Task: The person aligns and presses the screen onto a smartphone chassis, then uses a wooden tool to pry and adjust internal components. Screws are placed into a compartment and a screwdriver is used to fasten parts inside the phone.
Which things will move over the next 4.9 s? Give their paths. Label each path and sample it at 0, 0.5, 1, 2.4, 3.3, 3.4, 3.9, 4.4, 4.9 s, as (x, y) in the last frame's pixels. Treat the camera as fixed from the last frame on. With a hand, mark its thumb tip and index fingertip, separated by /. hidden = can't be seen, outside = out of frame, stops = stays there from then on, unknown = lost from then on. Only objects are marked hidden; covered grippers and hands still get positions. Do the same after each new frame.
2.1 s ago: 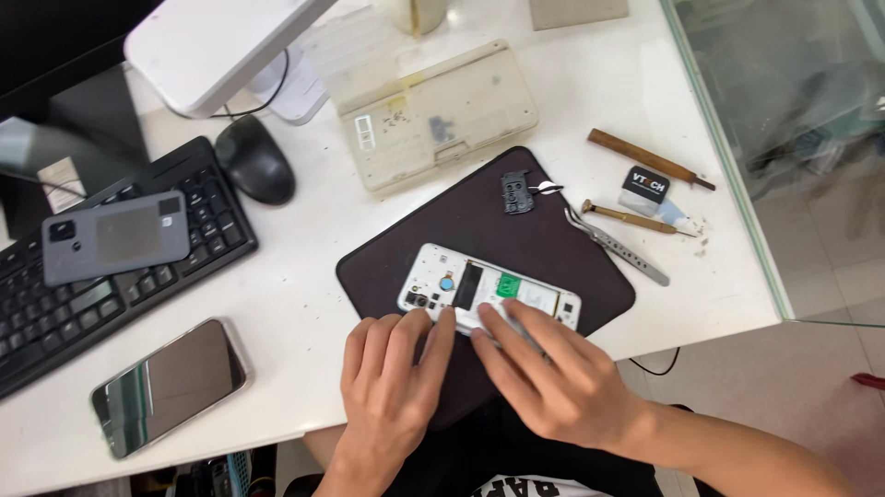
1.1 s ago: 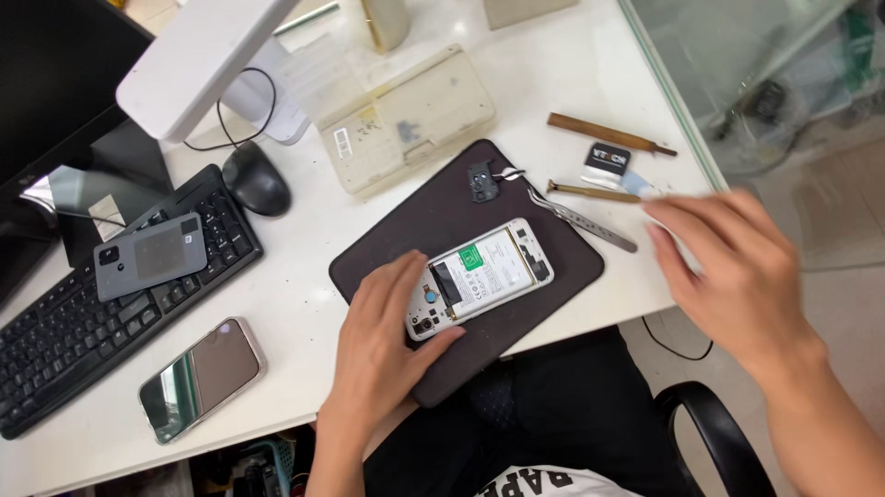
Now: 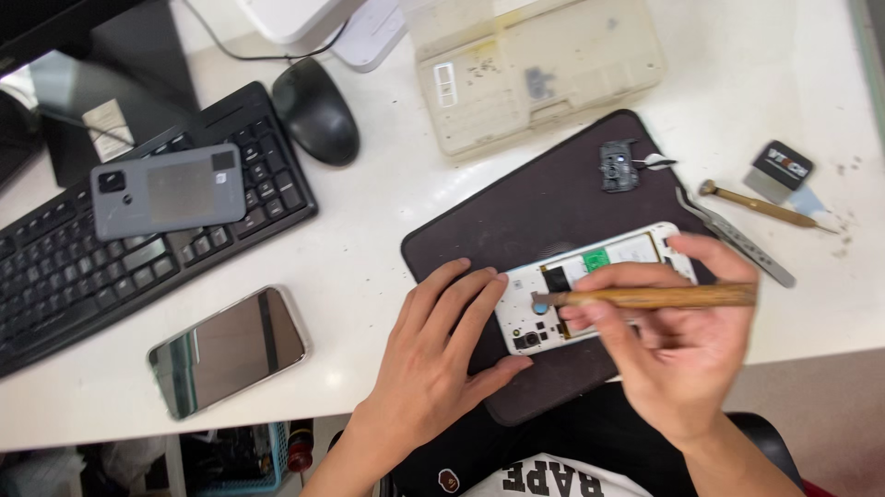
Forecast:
opened white smartphone with exposed battery: (592, 289) (608, 292) (625, 316) (617, 290) (613, 295) stops
wooden-handled pry tool: (647, 297) (671, 315) (675, 321) (647, 317) (651, 314) (645, 315) stops
left hand: (521, 364)/(496, 279) (538, 358)/(521, 282) (548, 379)/(528, 305) (547, 371)/(509, 280) (546, 380)/(510, 288) stops
right hand: (595, 295)/(676, 235) (623, 324)/(793, 251) (643, 329)/(773, 253) (601, 309)/(676, 286) (606, 308)/(680, 269) (607, 305)/(680, 266) (601, 312)/(670, 271) (591, 313)/(665, 275) (602, 304)/(675, 268)

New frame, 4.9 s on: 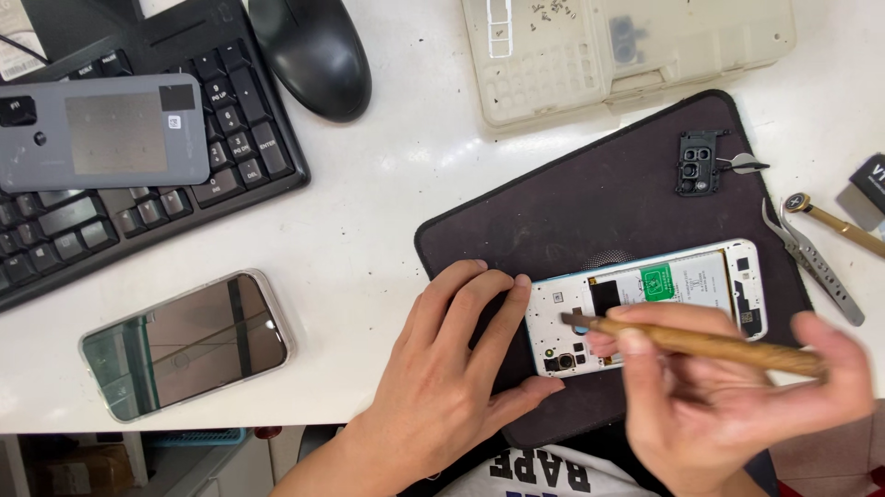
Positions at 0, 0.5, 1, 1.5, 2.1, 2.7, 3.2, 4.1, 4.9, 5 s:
wooden-handled pry tool: (697, 344) (676, 351) (679, 342) (684, 341) (671, 338) (686, 345) (670, 341) (671, 329) (682, 319) (695, 312)
right hand: (640, 318)/(760, 299) (632, 327)/(742, 315) (627, 320)/(737, 312) (626, 321)/(742, 306) (622, 323)/(734, 311) (624, 316)/(735, 314) (615, 316)/(722, 306) (618, 303)/(734, 286) (629, 304)/(753, 270) (645, 297)/(788, 261)

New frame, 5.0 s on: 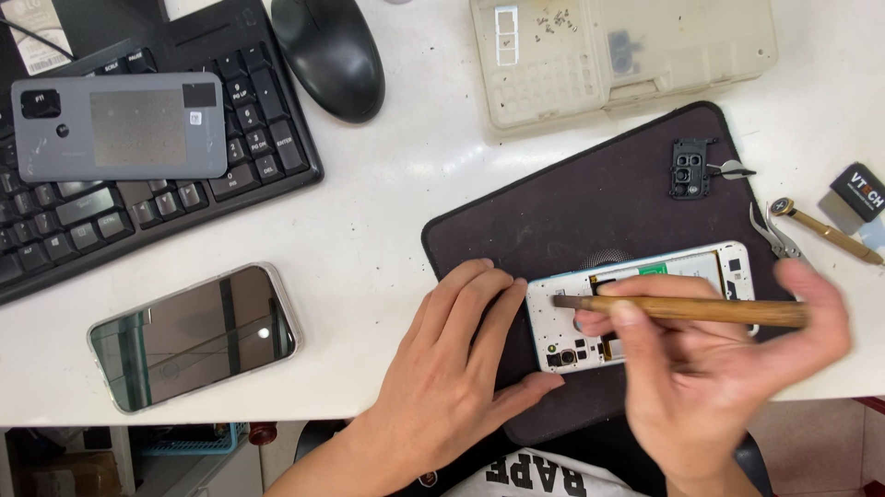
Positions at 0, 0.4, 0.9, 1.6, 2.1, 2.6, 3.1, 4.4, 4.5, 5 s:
wooden-handled pry tool: (682, 308) (716, 271) (730, 281) (696, 271) (695, 272) (671, 280) (686, 277) (662, 276) (650, 279) (660, 274)
left hand: (549, 388)/(516, 290) (555, 388)/(530, 310) stops
right hand: (636, 295)/(764, 258) (652, 267)/(812, 201) (672, 266)/(829, 231) (637, 260)/(775, 207) (637, 260)/(776, 207) (624, 266)/(749, 215) (632, 254)/(757, 201) (607, 264)/(718, 216) (599, 268)/(712, 217) (598, 270)/(714, 211)

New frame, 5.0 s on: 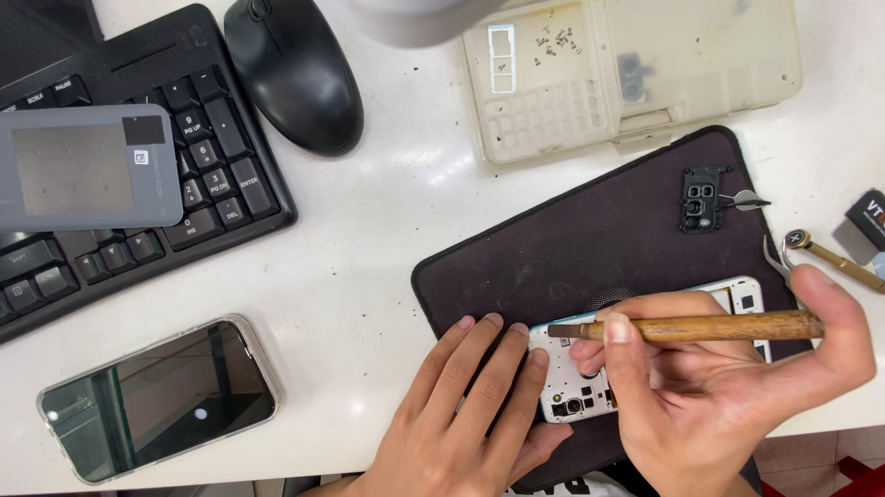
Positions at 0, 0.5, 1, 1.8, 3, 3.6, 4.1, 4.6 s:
opened white smartphone with exposed battery: (649, 349) (649, 348) (650, 348) (649, 341) (686, 358) (659, 363) (661, 370) (652, 348)
wooden-handled pry tool: (686, 329) (680, 321) (667, 327) (768, 332) (757, 334) (792, 357) (710, 335) (674, 323)
left hand: (561, 429)/(535, 357) (559, 432)/(533, 355) (559, 433)/(536, 358) (564, 433)/(541, 354) (586, 438)/(553, 345) (486, 311)/(475, 320) (560, 448)/(523, 355) (574, 437)/(529, 360)
right hand: (614, 316)/(750, 265) (612, 311)/(747, 261) (609, 319)/(737, 284) (680, 293)/(849, 287) (677, 318)/(857, 269) (721, 342)/outside (630, 338)/(809, 279) (595, 323)/(748, 266)

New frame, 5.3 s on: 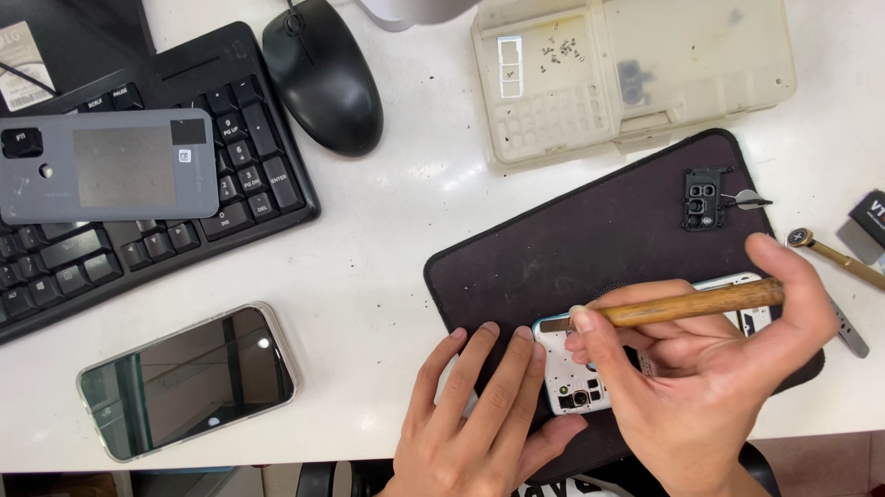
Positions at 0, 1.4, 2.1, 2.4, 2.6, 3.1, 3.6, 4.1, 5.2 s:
wooden-handled pry tool: (664, 309) (720, 306) (701, 321) (705, 315) (685, 313) (663, 290) (661, 286) (655, 286) (621, 281)
left hand: (578, 425)/(534, 353) (581, 424)/(537, 355) (583, 427)/(536, 356) (581, 425)/(535, 353) (581, 424)/(535, 353) (581, 428)/(537, 352) (581, 429)/(537, 356) (580, 429)/(533, 356) (576, 421)/(541, 378)
right hand: (599, 310)/(739, 245) (647, 294)/(799, 238) (628, 306)/(763, 256) (631, 300)/(777, 252) (618, 308)/(748, 252) (607, 304)/(741, 204) (602, 301)/(731, 205) (600, 304)/(726, 201) (573, 328)/(645, 224)

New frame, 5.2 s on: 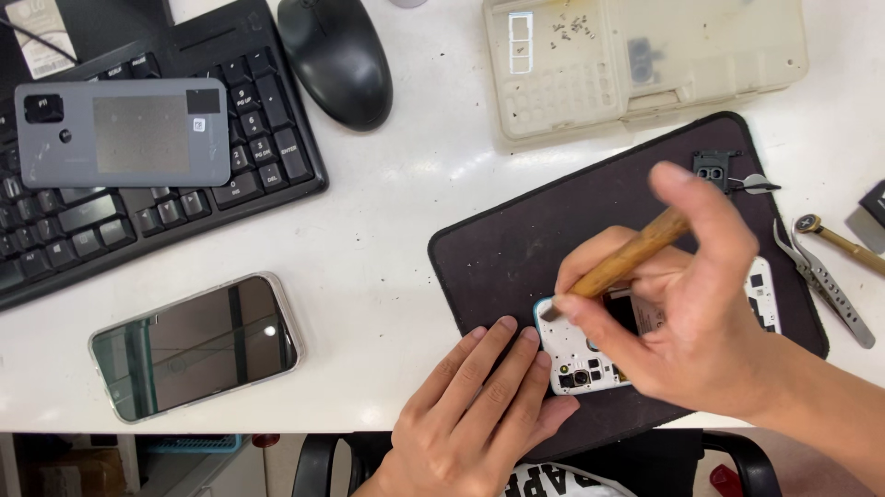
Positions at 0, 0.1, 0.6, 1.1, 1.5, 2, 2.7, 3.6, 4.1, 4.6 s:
opened white smartphone with exposed battery: (655, 327) (655, 326) (659, 328) (655, 331) (654, 328) (653, 326) (649, 328) (652, 318) (648, 313) (670, 316)
wooden-handled pry tool: (618, 262) (601, 295) (598, 303) (578, 324) (663, 274) (662, 283) (608, 317) (821, 375) (876, 367) (855, 374)
left hand: (571, 404)/(538, 360) (571, 400)/(534, 356) (570, 399)/(516, 312) (567, 401)/(517, 310) (566, 401)/(526, 315) (564, 396)/(523, 315) (562, 399)/(529, 322) (552, 390)/(537, 333) (557, 387)/(541, 327) (609, 379)/(606, 299)
right hand: (571, 311)/(641, 202) (566, 331)/(617, 214) (562, 337)/(612, 224) (566, 356)/(588, 230) (618, 307)/(711, 210) (599, 316)/(690, 236) (573, 354)/(627, 258) (735, 355)/outside (774, 352)/outside (757, 362)/outside

